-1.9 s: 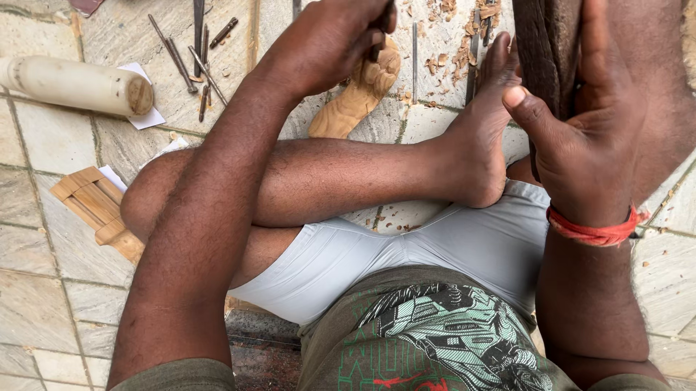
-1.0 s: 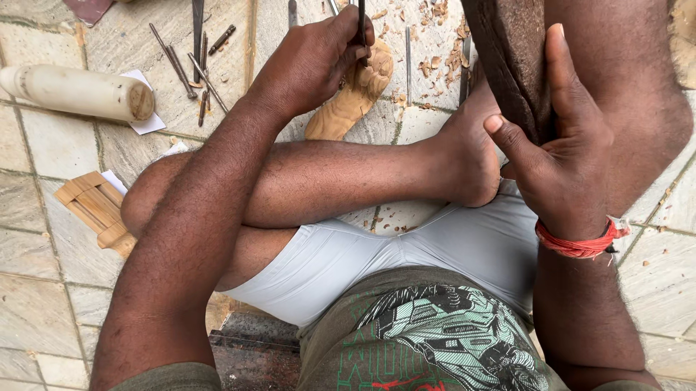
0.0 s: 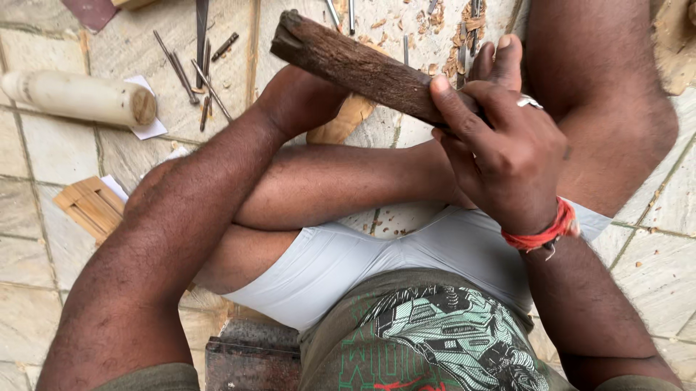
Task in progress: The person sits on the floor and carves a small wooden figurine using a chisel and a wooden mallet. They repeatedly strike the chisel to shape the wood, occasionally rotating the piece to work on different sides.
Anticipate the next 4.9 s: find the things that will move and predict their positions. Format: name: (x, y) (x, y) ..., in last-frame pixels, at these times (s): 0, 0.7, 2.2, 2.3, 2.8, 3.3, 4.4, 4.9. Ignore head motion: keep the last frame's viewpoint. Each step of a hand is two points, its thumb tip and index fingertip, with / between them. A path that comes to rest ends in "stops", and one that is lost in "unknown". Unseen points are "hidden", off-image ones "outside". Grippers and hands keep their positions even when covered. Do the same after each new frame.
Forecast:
dark wooden mallet stick: (386, 81) (468, 62) (469, 56) (452, 56) (416, 53) (425, 53) (461, 64) (452, 62)
dark flat metal chisel: hidden (363, 49) (364, 35) (369, 36) hidden hidden (379, 37) (390, 51)
left hand: (347, 74)/(358, 79) (354, 64)/(355, 47) (361, 48)/(369, 42) (361, 48)/(373, 44) (359, 62)/(377, 50) (366, 59)/(363, 47) (373, 61)/(367, 41) (360, 67)/(373, 52)
right hand: (444, 128)/(446, 86) (465, 126)/(531, 68) (457, 128)/(526, 62) (454, 127)/(505, 62) (454, 122)/(468, 63) (453, 125)/(485, 62) (457, 132)/(528, 70) (449, 131)/(496, 76)

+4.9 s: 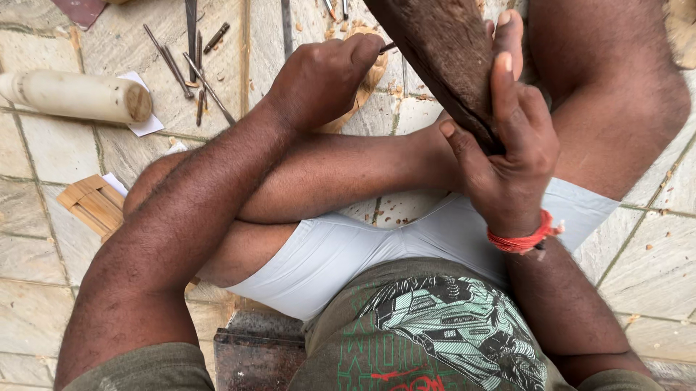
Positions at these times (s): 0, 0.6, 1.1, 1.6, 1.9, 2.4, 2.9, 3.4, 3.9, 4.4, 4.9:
dark wooden mallet stick: (444, 56) (397, 66) (480, 53) (494, 43) (469, 27) (520, 56) (503, 67) (498, 69) (500, 63) (420, 56) (435, 48)
dark flat metal chisel: (385, 48) (368, 31) (353, 17) (369, 22) (371, 20) (324, 31) (306, 60) (317, 57) (355, 50) (336, 52) (317, 55)
left hand: (354, 64)/(367, 50) (361, 69)/(367, 67) (353, 11)/(349, 2) (369, 39)/(364, 21) (367, 38)/(368, 15) (329, 45)/(325, 35) (333, 60)/(327, 51) (342, 55)/(336, 51) (351, 61)/(357, 42) (348, 69)/(353, 34) (356, 62)/(368, 41)
right hand: (444, 127)/(487, 69) (436, 134)/(468, 85) (462, 113)/(523, 49) (469, 80)/(529, 3) (458, 73)/outside (492, 81)/(538, 13) (489, 84)/(521, 22) (482, 81)/(515, 18) (476, 80)/(524, 11) (431, 123)/(470, 59) (438, 117)/(482, 48)

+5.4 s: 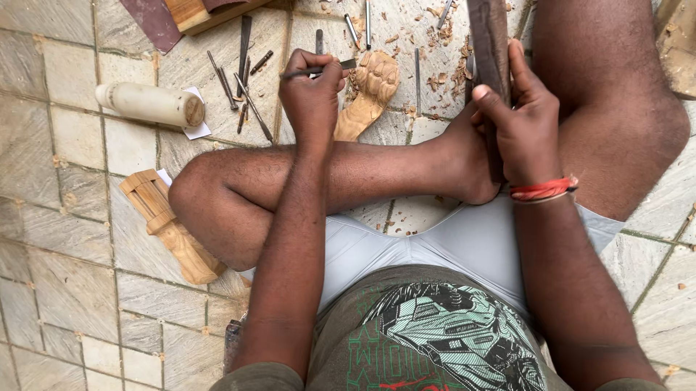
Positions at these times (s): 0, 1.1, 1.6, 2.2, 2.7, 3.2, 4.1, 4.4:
dark wooden mallet stick: (492, 78) (374, 75) (393, 72) (404, 56) (400, 67) (488, 46) (328, 55) (352, 59)
dark flat metal chisel: (320, 70) hidden hidden hidden hidden (327, 86) (310, 101) hidden
left hand: (331, 62)/(329, 60) (347, 71)/(345, 67) (352, 74)/(345, 67) (352, 75)/(344, 70) (343, 57)/(344, 51) (337, 71)/(333, 59) (347, 76)/(354, 78) (349, 74)/(350, 76)
right hand: (470, 84)/(510, 27) (411, 112)/(420, 48) (408, 98)/(389, 51) (436, 94)/(436, 40) (434, 99)/(440, 43) (465, 67)/(494, 18) (394, 73)/(379, 19) (374, 69)/(351, 33)

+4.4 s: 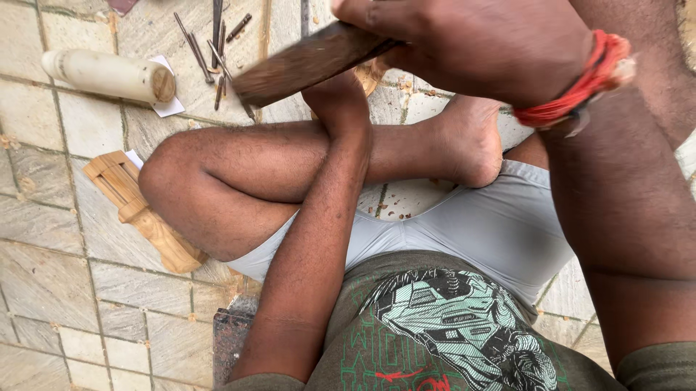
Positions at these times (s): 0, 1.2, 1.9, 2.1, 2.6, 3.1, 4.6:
dark wooden mallet stick: (343, 46) (326, 61) (361, 45) (367, 33) (485, 12) (536, 57) (547, 9)
dark flat metal chisel: hidden hidden hidden hidden hidden (302, 33) (293, 60)
left hand: (335, 50)/(336, 51) (346, 45)/(336, 41) (351, 46)/(338, 47) (348, 47)/(343, 49) (378, 32)/(383, 19) (331, 32)/(322, 8) (384, 100)/(346, 79)
right hand: (370, 57)/(340, 12) (380, 56)/(340, 27) (400, 48)/(378, 18) (400, 56)/(385, 9) (465, 37)/(473, 4) (524, 30)/outside (516, 51)/outside

